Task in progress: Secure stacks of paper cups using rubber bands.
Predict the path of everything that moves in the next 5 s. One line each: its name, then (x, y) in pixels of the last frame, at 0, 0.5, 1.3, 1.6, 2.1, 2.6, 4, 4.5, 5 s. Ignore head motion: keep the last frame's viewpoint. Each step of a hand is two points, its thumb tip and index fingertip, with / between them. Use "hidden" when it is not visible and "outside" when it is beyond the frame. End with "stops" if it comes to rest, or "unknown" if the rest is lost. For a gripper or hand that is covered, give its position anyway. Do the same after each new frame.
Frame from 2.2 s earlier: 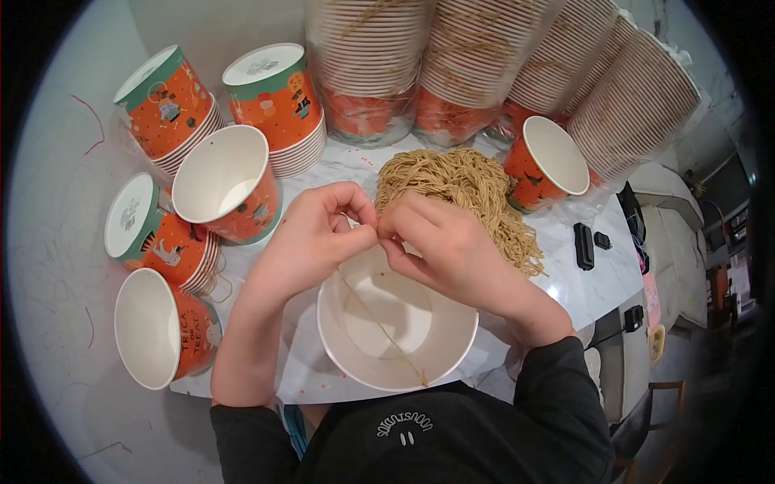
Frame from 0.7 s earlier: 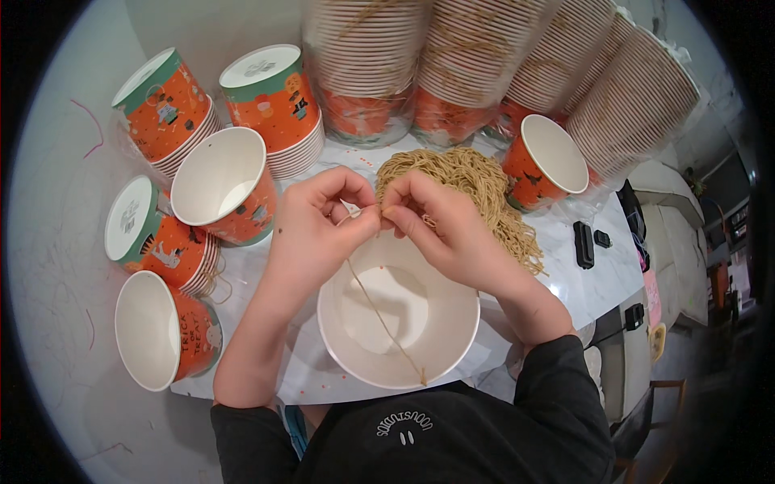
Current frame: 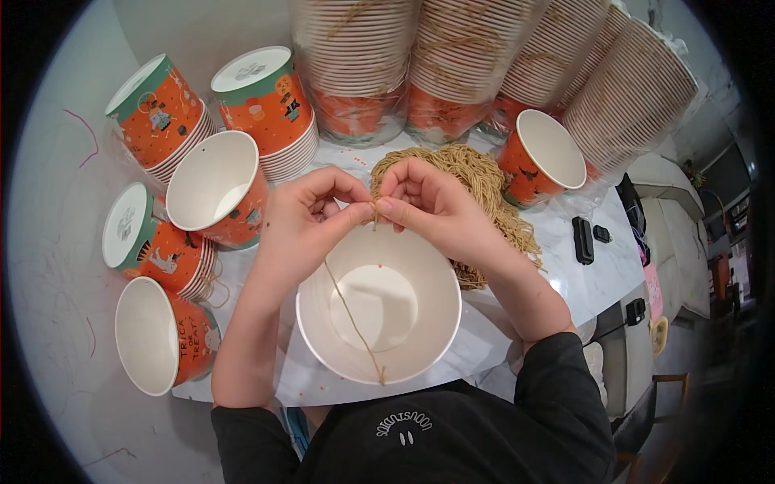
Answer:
orange Halloween paper bucket: (379, 302) (380, 300) (378, 308) (375, 306) (375, 310) (376, 314) (225, 129) (212, 160) (103, 197)
piece of tan twine: (345, 305) (349, 303) (341, 305) (338, 303) (324, 308) (357, 308) (260, 151) hidden hidden
left hand: (366, 209)/(363, 203) (364, 208)/(360, 202) (363, 216)/(360, 210) (359, 216)/(361, 215) (339, 225)/(338, 224) (343, 209)/(347, 178) unknown
right hand: (378, 206)/(380, 204) (380, 210)/(381, 205) (375, 215)/(374, 214) (375, 227)/(377, 212) (384, 230)/(392, 223) (369, 242)/(364, 218) (280, 163)/(271, 155) (277, 151)/(276, 158) (165, 187)/(127, 131)

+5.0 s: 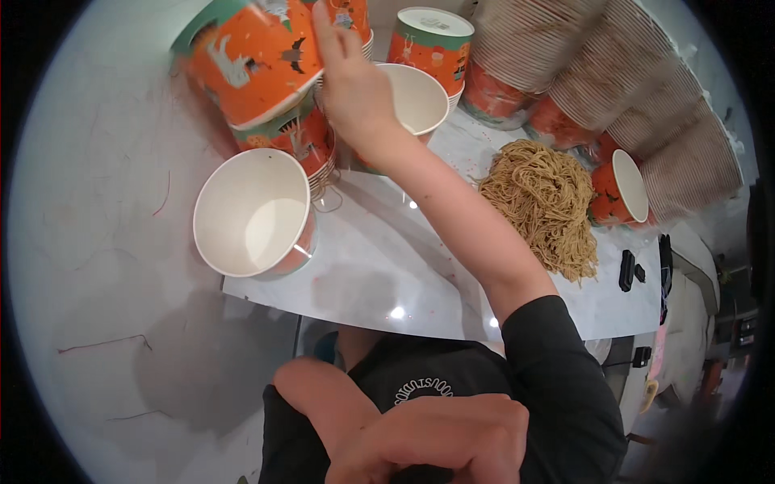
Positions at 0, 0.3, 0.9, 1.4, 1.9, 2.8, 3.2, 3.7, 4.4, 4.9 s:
orange Halloween paper bucket: (257, 58) (246, 87) (281, 105) stops
orange Halloween paper bucket: (409, 111) (409, 111) (404, 114) (444, 150) (467, 137) (467, 137) (467, 137) (467, 137) (444, 144) (544, 124)
piece of tan twine: hidden hidden hidden hidden hidden (556, 155) (516, 168) (504, 136) (634, 134) (540, 135)
left hand: outside outside (465, 483)/(475, 478) (550, 391)/(576, 389) (621, 347)/(632, 339) (541, 187)/(542, 175) (501, 166)/(512, 156) (496, 139)/(493, 130) (470, 183)/(472, 156) (510, 152)/(505, 87)
right hand: (329, 79)/(328, 10) (333, 101)/(325, 48) (353, 118)/(354, 93) (505, 165)/(499, 151) (512, 184)/(517, 182) (558, 168)/(560, 166) (517, 192)/(510, 158) (518, 146)/(512, 140) (639, 137)/(640, 128) (539, 143)/(559, 132)

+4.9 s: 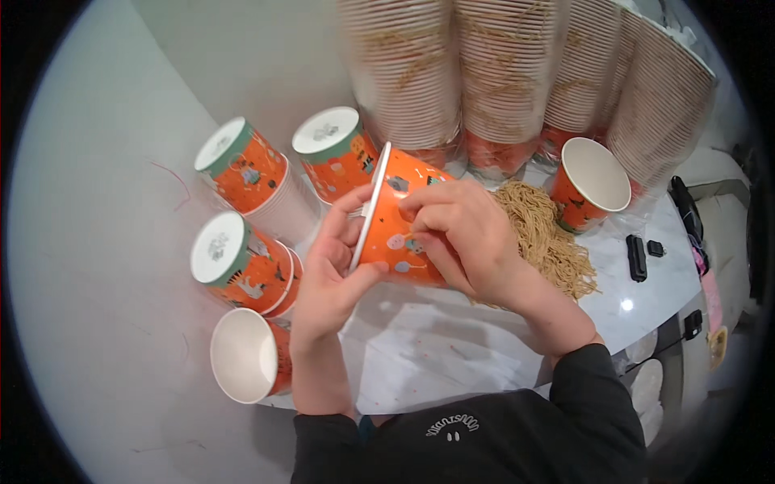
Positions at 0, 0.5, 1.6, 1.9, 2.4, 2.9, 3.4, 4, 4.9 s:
orange Halloween paper bucket: (412, 218) (405, 239) (410, 218) (412, 217) (418, 221) (436, 251) (434, 249) (419, 273) (427, 301)
piece of tan twine: (408, 235) (392, 251) (417, 212) (411, 214) (413, 213) (413, 207) (412, 209) (390, 230) (393, 250)
left hand: (390, 262)/(373, 191) (387, 269)/(370, 206) (347, 214)/(367, 227) (356, 222)/(373, 219) (349, 214)/(363, 197) (368, 216)/(384, 190) (379, 232)/(389, 202) (381, 240)/(389, 223) (382, 235)/(378, 239)
right hand: (417, 238)/(424, 222) (405, 255)/(409, 242) (427, 214)/(433, 203) (423, 218)/(429, 206) (422, 221)/(424, 203) (427, 216)/(427, 200) (427, 225)/(429, 207) (419, 244)/(412, 221) (406, 261)/(404, 250)

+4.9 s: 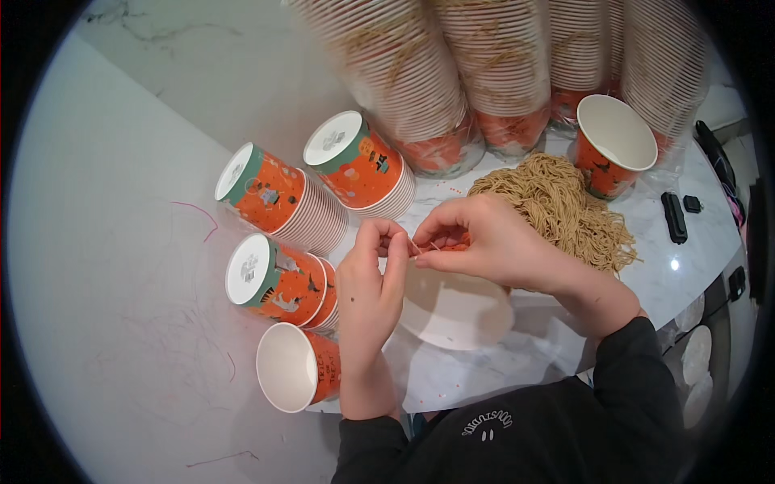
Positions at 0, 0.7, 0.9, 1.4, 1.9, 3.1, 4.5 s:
orange Halloween paper bucket: (454, 296) (462, 359) (459, 333) (460, 316) (455, 318) (446, 316) (445, 313)
piece of tan twine: (414, 248) (406, 326) (392, 272) (400, 238) (396, 243) (412, 234) (414, 234)
left hand: (401, 235)/(399, 239) (337, 214)/(369, 184) (308, 219)/(334, 201) (350, 210)/(365, 196) (367, 207)/(383, 188) (413, 246)/(411, 202) (413, 229)/(416, 216)
right hand: (427, 258)/(426, 247) (428, 320)/(421, 316) (420, 288)/(416, 280) (417, 232)/(412, 221) (414, 256)/(413, 255) (418, 250)/(416, 232) (425, 237)/(428, 230)

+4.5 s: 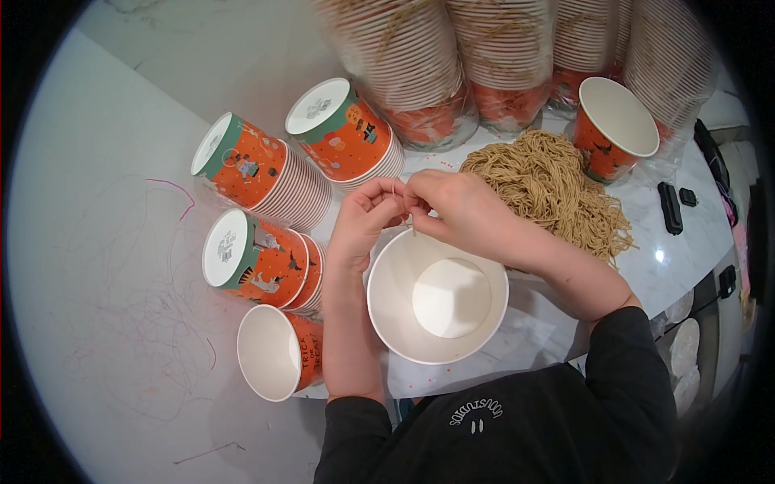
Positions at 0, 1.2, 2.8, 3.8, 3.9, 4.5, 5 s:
left hand: (403, 202)/(406, 189) (407, 198)/(389, 190) (397, 200)/(400, 204) (390, 193)/(397, 202) (390, 193)/(398, 203) (385, 194)/(390, 200) (372, 192)/(376, 186)
right hand: (417, 211)/(420, 203) (414, 193)/(416, 189) (411, 203)/(414, 201) (410, 202)/(411, 203) (410, 202)/(412, 202) (406, 215)/(413, 210) (410, 214)/(417, 211)

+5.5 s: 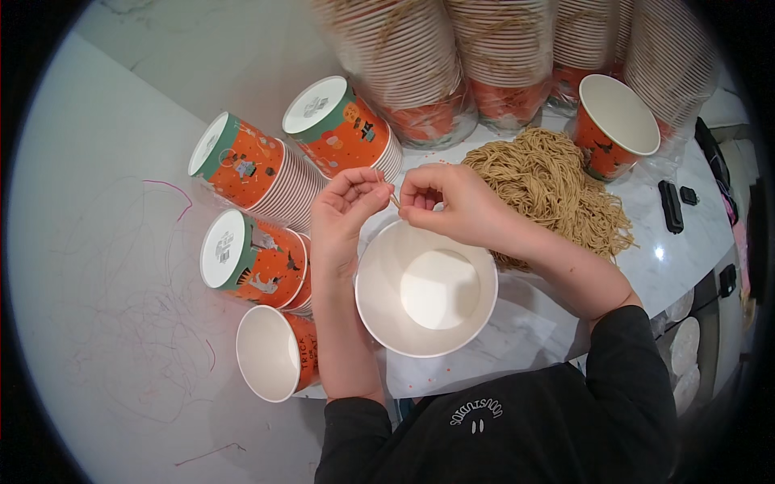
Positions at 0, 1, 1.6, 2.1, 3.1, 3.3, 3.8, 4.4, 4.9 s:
orange Halloween paper bucket: (426, 287) (431, 296) (428, 295) (428, 295) (422, 234) (425, 230) (429, 243) (430, 242) (432, 247)
piece of tan twine: (394, 200) (392, 207) (382, 191) (385, 226) hidden hidden hidden hidden hidden
left hand: (384, 191)/(378, 173) (385, 199)/(372, 184) (343, 210)/(341, 205) (359, 226)/(357, 217) (384, 225)/(384, 181) (389, 230)/(384, 176) (398, 224)/(400, 184) (393, 221)/(400, 183) (393, 211)/(399, 194)
right hand: (408, 213)/(412, 210) (407, 168)/(381, 192) (487, 75)/(457, 78) (484, 82)/(449, 89) (442, 216)/(440, 203) (432, 216)/(429, 199) (429, 198)/(434, 182) (431, 199)/(433, 184) (429, 210)/(431, 194)

